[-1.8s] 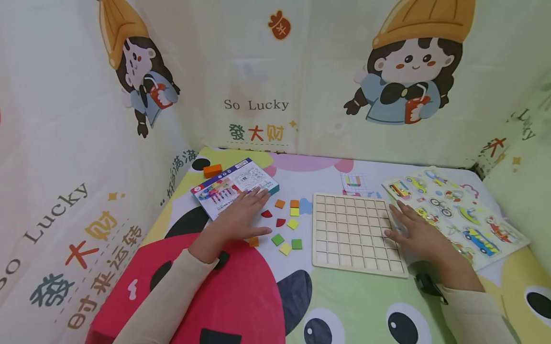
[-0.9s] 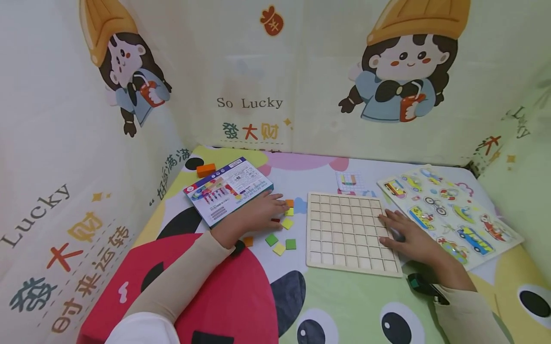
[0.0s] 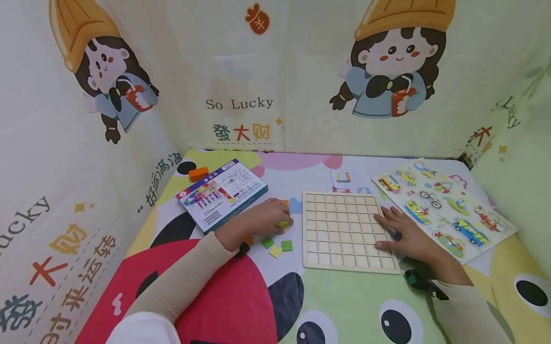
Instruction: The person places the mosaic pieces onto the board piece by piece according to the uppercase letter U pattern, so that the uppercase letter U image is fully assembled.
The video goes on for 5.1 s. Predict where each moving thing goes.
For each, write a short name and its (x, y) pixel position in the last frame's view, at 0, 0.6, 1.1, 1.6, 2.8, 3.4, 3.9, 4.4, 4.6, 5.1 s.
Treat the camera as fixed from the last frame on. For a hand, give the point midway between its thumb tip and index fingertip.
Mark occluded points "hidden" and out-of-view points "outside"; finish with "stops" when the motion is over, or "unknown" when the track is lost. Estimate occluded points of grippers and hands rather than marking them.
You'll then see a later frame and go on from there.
yellow square tile: (282, 225) (281, 226) (286, 220) (303, 214) (321, 203) stops
left hand: (288, 231) (285, 233) (289, 228) (307, 218) (325, 208) (322, 207) (296, 211) (287, 217) (287, 218) (291, 213)

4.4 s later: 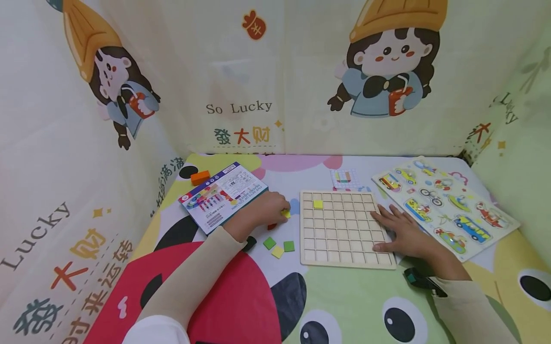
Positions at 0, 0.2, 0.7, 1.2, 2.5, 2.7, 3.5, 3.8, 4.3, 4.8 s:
yellow square tile: (287, 215) (286, 215) (290, 212) (294, 211) (308, 209) (315, 209) (321, 211) stops
left hand: (288, 218) (288, 219) (292, 214) (297, 209) (311, 214) (316, 213) (322, 217) (320, 218) (318, 218) (299, 228)

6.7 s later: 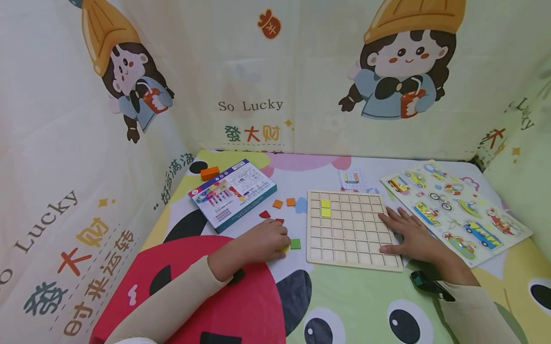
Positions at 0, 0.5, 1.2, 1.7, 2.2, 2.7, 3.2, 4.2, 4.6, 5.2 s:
yellow square tile: (286, 250) (286, 251) (292, 250) (310, 235) (318, 224) (323, 221) stops
left hand: (286, 257) (288, 258) (294, 257) (313, 240) (319, 228) (326, 227) (330, 227) (280, 217) (269, 217) (267, 220)

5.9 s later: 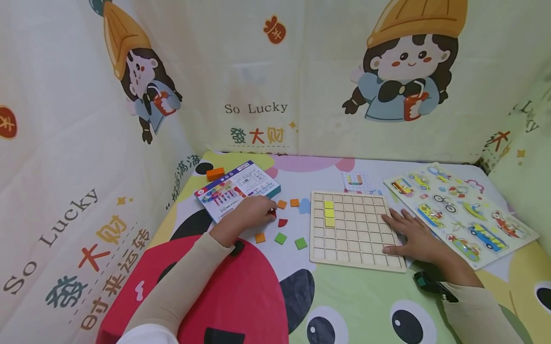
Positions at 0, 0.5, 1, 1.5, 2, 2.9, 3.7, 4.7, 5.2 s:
red quarter-circle tile: (272, 211) (286, 211) (305, 219) (322, 226) (330, 230) stops
green square tile: (281, 239) (281, 239) (281, 239) hidden hidden hidden (282, 237) (289, 238) (305, 236)
left hand: (275, 219) (289, 218) (307, 225) (325, 233) (331, 237) (326, 234) (285, 245) (290, 244) (308, 241)

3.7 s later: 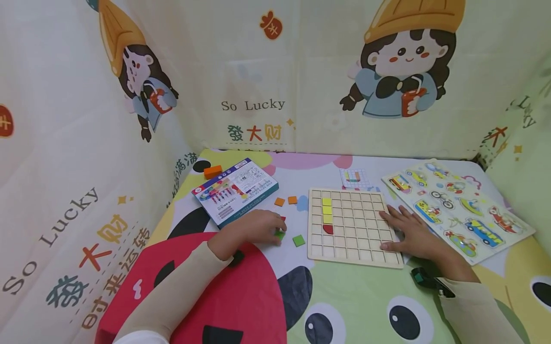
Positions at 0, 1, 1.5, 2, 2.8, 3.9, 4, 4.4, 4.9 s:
green square tile: (280, 235) (287, 235) (302, 233) (313, 227) (316, 222) (339, 229) stops
left hand: (283, 242) (288, 242) (306, 239) (320, 229) (320, 226) (342, 233) (341, 233) (330, 233) (315, 237)

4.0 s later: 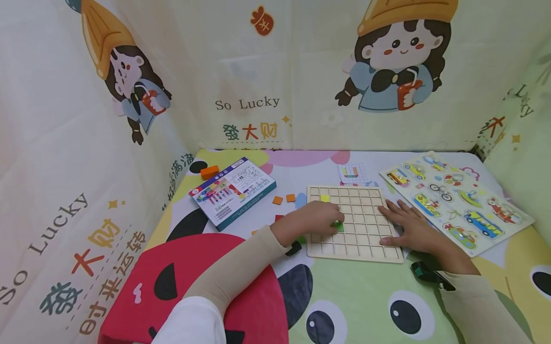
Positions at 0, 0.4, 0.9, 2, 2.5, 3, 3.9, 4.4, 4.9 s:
green square tile: (301, 239) (301, 239) hidden (298, 235) (298, 234) (309, 227) (338, 221) (346, 222) (350, 227)
left hand: (341, 230) (329, 231) (314, 235) (299, 240) (301, 238) (313, 231) (339, 225) (349, 226) (352, 230)

